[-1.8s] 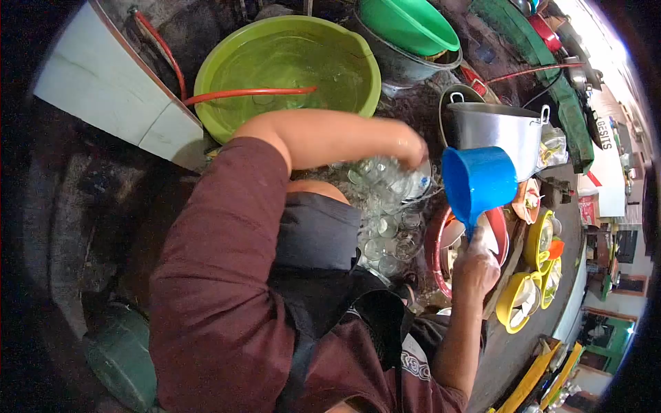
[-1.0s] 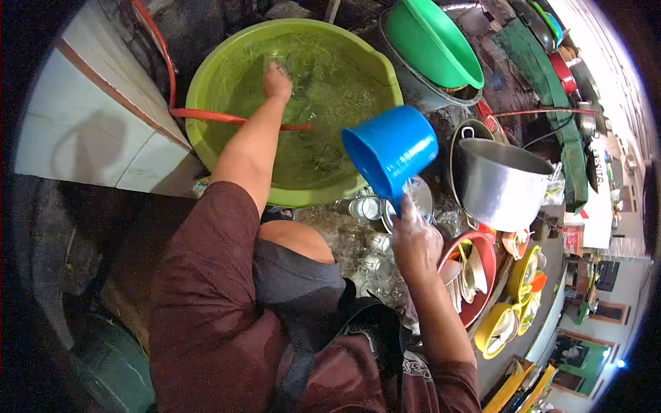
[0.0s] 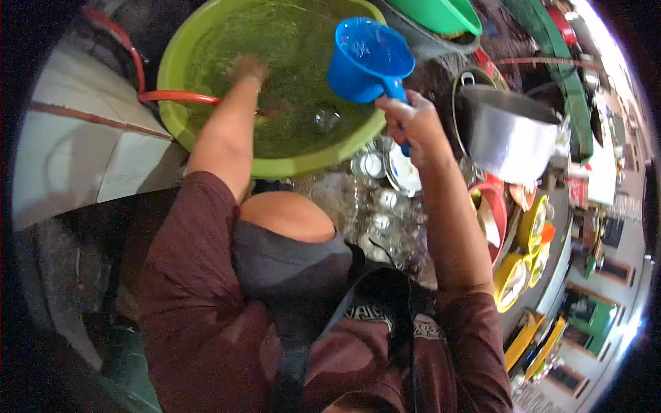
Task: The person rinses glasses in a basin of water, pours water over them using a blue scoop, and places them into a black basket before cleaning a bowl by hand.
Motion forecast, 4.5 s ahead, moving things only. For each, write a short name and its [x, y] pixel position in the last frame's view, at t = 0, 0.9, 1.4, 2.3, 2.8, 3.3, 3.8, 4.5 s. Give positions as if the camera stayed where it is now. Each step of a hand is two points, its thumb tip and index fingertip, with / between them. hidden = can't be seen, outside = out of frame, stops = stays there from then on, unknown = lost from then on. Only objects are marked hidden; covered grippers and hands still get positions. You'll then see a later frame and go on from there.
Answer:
blue plastic scoop: [370, 62] [456, 274] [443, 267] [446, 251] [482, 265] [506, 270] [486, 173] [323, 48]
clear glass mugs: hidden [395, 225] [390, 221] [376, 213] [410, 233] [423, 228] [348, 23] [277, 23]
left hand: [258, 68]/[250, 64] [372, 224]/[379, 218] [379, 209]/[382, 199] [369, 203]/[364, 201] [419, 230]/[423, 222] [436, 218]/[439, 213] [357, 5]/[349, 4] [267, 23]/[266, 25]
right hand: [383, 102]/[391, 104] [460, 318]/[462, 306] [446, 306]/[453, 298] [444, 290]/[457, 281] [472, 299]/[485, 292] [493, 305]/[496, 298] [474, 243]/[482, 222] [336, 95]/[340, 81]

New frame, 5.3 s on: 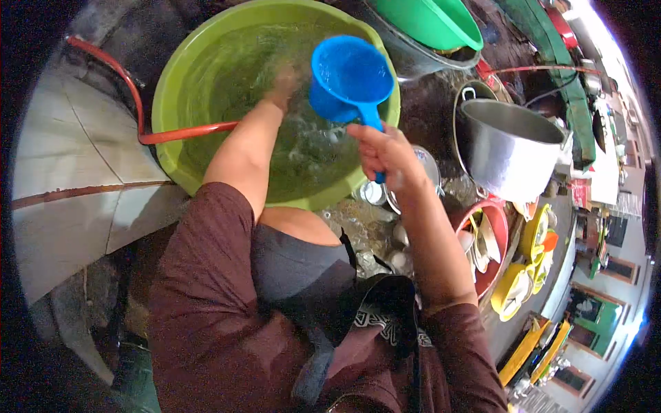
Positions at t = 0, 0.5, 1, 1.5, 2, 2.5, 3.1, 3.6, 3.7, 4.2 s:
blue plastic scoop: [350, 80] [504, 266] [470, 314] [461, 306] [457, 305] [474, 301] [481, 297] [479, 287] [477, 285] [472, 273]
clear glass mug: hidden [443, 310] [439, 271] [427, 267] [419, 266] [424, 265] [410, 257] [408, 251] stops
left hand: [303, 63]/[304, 56] [373, 76]/[370, 68] [428, 249]/[435, 249] [422, 257]/[424, 250] [413, 255]/[421, 252] [418, 267]/[419, 250] [416, 252]/[419, 246] [406, 233]/[411, 239] [401, 229]/[409, 237] [390, 233]/[395, 238]
right hand: [357, 130]/[363, 135] [486, 320]/[486, 322] [458, 348]/[458, 349] [451, 342]/[452, 339] [448, 341]/[448, 337] [463, 335]/[466, 331] [468, 329]/[474, 324] [463, 322]/[472, 314] [461, 322]/[471, 313] [458, 318]/[465, 315]

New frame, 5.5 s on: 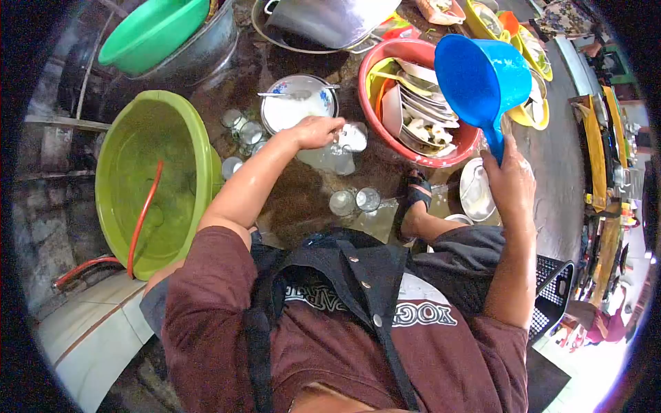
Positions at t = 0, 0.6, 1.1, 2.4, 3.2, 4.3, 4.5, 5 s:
blue plastic scoop: [481, 81] [471, 65] [259, 104] [159, 142] [125, 164] [426, 164] [433, 162] [414, 200]
clear glass mug: [352, 137] [404, 106] [122, 151] [163, 209] hidden hidden hidden hidden
clear glass mug: [326, 148] [206, 151] [123, 163] hidden hidden hidden hidden hidden
left hand: [338, 135]/[338, 130] [402, 82]/[401, 78] [111, 124]/[112, 122] [168, 205]/[163, 204] [179, 207]/[176, 194] [183, 219]/[181, 220] [176, 186]/[173, 192] [350, 203]/[367, 195]
right hand: [491, 152]/[505, 141] [489, 157]/[510, 133] [309, 156]/[320, 134] [181, 167]/[189, 156] [159, 183]/[169, 181] [449, 215]/[453, 221] [452, 223]/[455, 224] [446, 251]/[450, 246]

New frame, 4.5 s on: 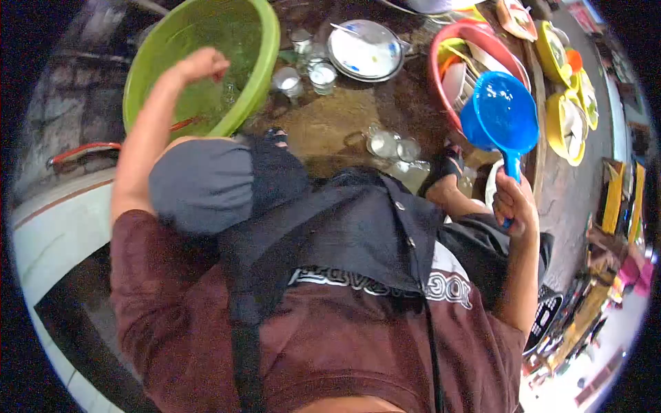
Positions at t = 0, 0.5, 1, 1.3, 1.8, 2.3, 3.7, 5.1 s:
blue plastic scoop: [500, 115] [471, 150] [458, 161] [456, 152] [454, 124] [440, 118] [543, 92] [368, 119]
clear glass mug: [408, 151] [407, 150] [405, 151] [403, 144] [389, 120] [386, 120] [456, 83] [217, 51]
clear glass mug: [383, 145] [383, 145] [383, 145] [383, 145] [383, 145] [383, 145] [445, 70] [203, 62]
left hand: [231, 67]/[222, 74] [394, 144]/[412, 144] [386, 144]/[396, 146] [389, 139]/[392, 139] [368, 143]/[384, 125] [372, 126]/[384, 110] [475, 72]/[480, 69] [198, 48]/[194, 51]
right hand: [504, 173]/[503, 179] [483, 208]/[487, 206] [467, 208]/[469, 201] [464, 201]/[467, 192] [461, 174]/[468, 167] [447, 169]/[455, 160] [533, 133]/[540, 132] [372, 88]/[372, 76]

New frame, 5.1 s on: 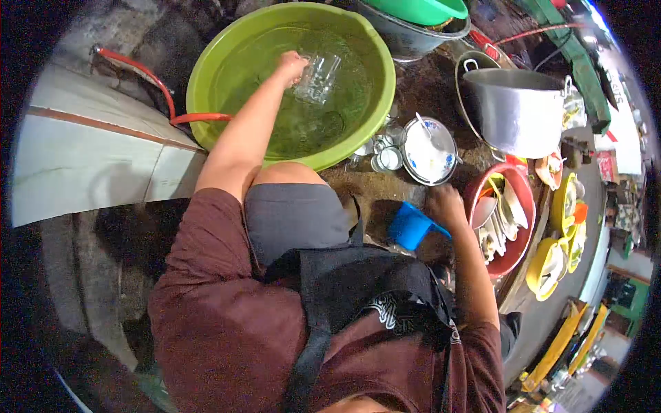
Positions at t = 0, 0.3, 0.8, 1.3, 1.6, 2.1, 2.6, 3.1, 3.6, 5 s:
bunch of clear glass mugs: hidden hidden hidden hidden hidden [340, 70] [339, 69] [331, 62] [319, 60] [314, 70]
left hand: [310, 62]/[304, 63] [308, 67]/[304, 67] [328, 72]/[318, 71] [319, 58]/[329, 62] [320, 46]/[328, 61] [271, 98]/[265, 85] [274, 90]/[272, 84] [271, 94]/[270, 94] [274, 87]/[275, 88] [279, 91]/[276, 90]
right hand: [432, 202]/[436, 190] [343, 93]/[345, 84] [332, 70]/[331, 72] [324, 62]/[329, 63] [326, 61]/[334, 64] [333, 83]/[343, 79] [332, 82]/[342, 76] [330, 80]/[341, 70] [324, 74]/[333, 67] [329, 72]/[334, 71]

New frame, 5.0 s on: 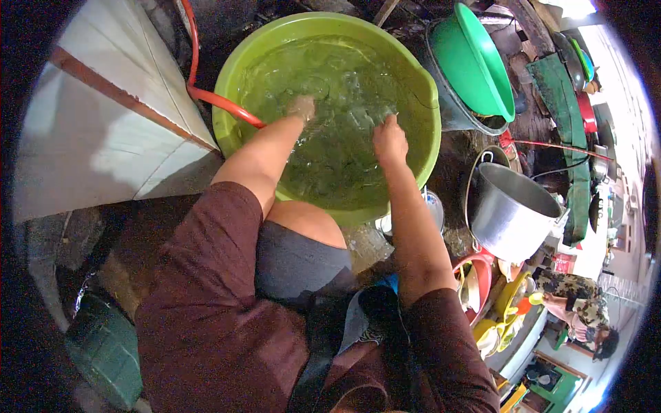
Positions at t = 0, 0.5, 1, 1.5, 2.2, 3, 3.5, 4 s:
left hand: [312, 108]/[309, 104] [318, 96]/[319, 93] [312, 108]/[311, 103] [316, 108]/[317, 105] [367, 103]/[355, 115] [352, 108]/[353, 111] [339, 107]/[331, 107] [305, 111]/[306, 106]
right hand: [384, 127]/[387, 127] [400, 107]/[403, 104] [386, 125]/[388, 127] [377, 133]/[384, 129] [377, 132]/[379, 130] [381, 127]/[381, 128] [383, 127]/[380, 130] [372, 132]/[370, 131]

